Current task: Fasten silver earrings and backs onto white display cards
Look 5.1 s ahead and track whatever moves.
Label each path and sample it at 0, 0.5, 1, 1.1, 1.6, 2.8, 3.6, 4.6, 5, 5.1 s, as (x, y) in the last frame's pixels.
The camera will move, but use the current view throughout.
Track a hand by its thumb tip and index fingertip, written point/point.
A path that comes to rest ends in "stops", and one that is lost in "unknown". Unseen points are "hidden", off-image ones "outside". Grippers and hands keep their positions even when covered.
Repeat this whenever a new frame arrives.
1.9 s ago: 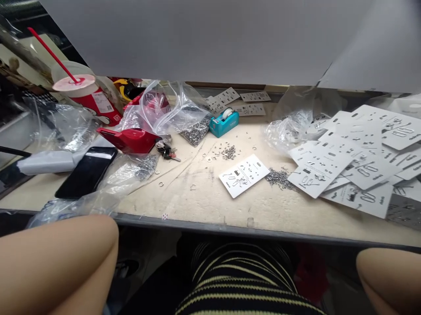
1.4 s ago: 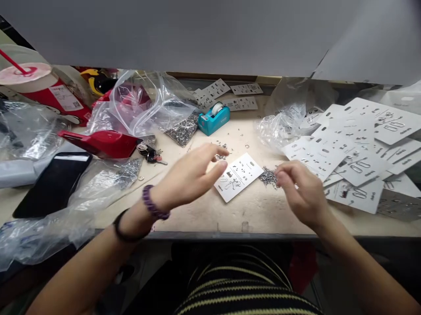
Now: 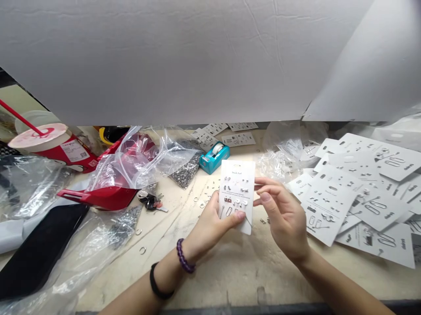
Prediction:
white earring display card: (237, 196) (229, 196) (225, 198) (225, 198) (224, 198) (226, 187) (226, 190) (220, 190) (223, 194) (224, 195)
left hand: (245, 213)/(238, 194) (235, 217)/(239, 206) (236, 213)/(238, 212) (236, 213)/(239, 209) (238, 212)/(239, 205) (236, 205)/(236, 208) (237, 209)/(238, 208) (230, 211)/(230, 210) (234, 215)/(235, 212) (239, 219)/(239, 216)
right hand: (263, 194)/(257, 196) (247, 214)/(241, 213) (246, 214)/(239, 221) (247, 214)/(239, 221) (246, 214)/(241, 221) (243, 210)/(243, 220) (244, 212)/(244, 220) (256, 209)/(255, 222) (246, 221)/(237, 224) (243, 225)/(236, 224)

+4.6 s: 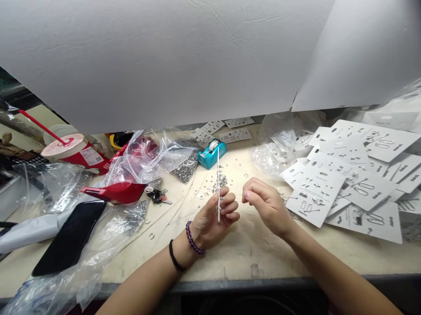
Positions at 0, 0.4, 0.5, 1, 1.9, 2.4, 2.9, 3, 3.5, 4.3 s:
white earring display card: (219, 184) (220, 187) (222, 188) (227, 191) (229, 191) (230, 192) (232, 193) (232, 194) (230, 193) (227, 192)
left hand: (217, 195)/(221, 197) (221, 199)/(225, 198) (225, 201)/(228, 201) (231, 205)/(235, 204) (233, 205)/(240, 204) (236, 207)/(240, 205) (237, 209)/(242, 201) (238, 209)/(243, 202) (232, 205)/(238, 205) (230, 203)/(235, 205)
right hand: (244, 194)/(243, 206) (233, 204)/(226, 207) (230, 207)/(225, 208) (233, 207)/(233, 216) (233, 207)/(234, 214) (236, 209)/(239, 216) (237, 213)/(240, 218) (237, 213)/(241, 218) (234, 208)/(235, 211) (234, 207)/(235, 213)

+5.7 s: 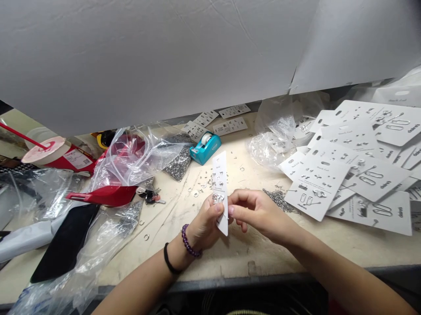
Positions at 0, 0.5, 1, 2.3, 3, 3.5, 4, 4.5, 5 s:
white earring display card: (220, 192) (221, 192) (220, 193) (221, 187) (216, 187) (218, 188) (207, 170) (202, 164) (187, 158)
left hand: (224, 206)/(235, 214) (225, 205)/(232, 203) (222, 206)/(231, 204) (228, 203)/(229, 196) (222, 198)/(228, 202) (223, 198)/(229, 199) (207, 185)/(210, 174) (198, 180)/(201, 165) (188, 175)/(190, 168)
right hand: (225, 212)/(225, 215) (227, 208)/(229, 216) (224, 209)/(227, 216) (225, 202)/(232, 210) (220, 201)/(223, 207) (218, 203)/(222, 210) (320, 168)/(283, 157) (249, 185)/(249, 189) (235, 188)/(235, 195)

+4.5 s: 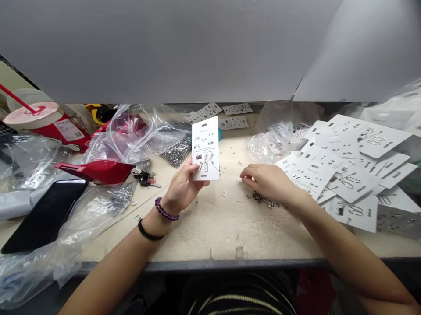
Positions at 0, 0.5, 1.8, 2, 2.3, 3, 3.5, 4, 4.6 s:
white earring display card: (205, 150) (193, 141) (207, 177) (206, 178) (209, 179) (212, 178) (215, 177) (226, 163) (217, 157)
left hand: (200, 164)/(204, 151) (192, 157)/(195, 151) (214, 183)/(213, 185) (214, 184)/(213, 185) (216, 185)/(214, 187) (218, 184)/(218, 186) (220, 186)/(223, 183) (213, 173)/(218, 173) (207, 170)/(206, 167)
right hand: (246, 176)/(244, 181) (232, 179)/(230, 185) (222, 185)/(218, 188) (220, 184)/(218, 188) (220, 184)/(218, 188) (221, 185)/(218, 189) (219, 184)/(218, 186) (231, 171)/(223, 176) (227, 170)/(222, 165)

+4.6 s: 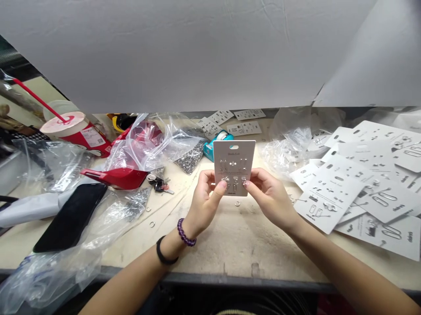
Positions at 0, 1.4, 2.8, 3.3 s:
white earring display card: (234, 168) (232, 166) (234, 164) (237, 183)
right hand: (244, 181)/(238, 176) (247, 178)/(240, 171) (249, 174)/(240, 167) (249, 182)/(242, 178)

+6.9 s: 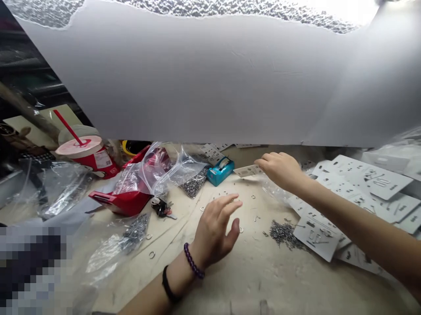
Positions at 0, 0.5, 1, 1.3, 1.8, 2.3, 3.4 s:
white earring display card: (249, 171) (254, 212) (223, 185) (225, 186) (225, 187) stops
left hand: (235, 220)/(244, 205) (243, 222)/(247, 222) (220, 193)/(218, 185) (222, 193)/(219, 185) (223, 195)/(219, 184) (223, 198)/(224, 188) (224, 199)/(222, 189)
right hand: (267, 166)/(258, 169) (260, 204)/(255, 194) (275, 220)/(275, 226) (270, 218)/(270, 226) (264, 205)/(260, 207) (267, 205)/(271, 213) (250, 225)/(248, 229)

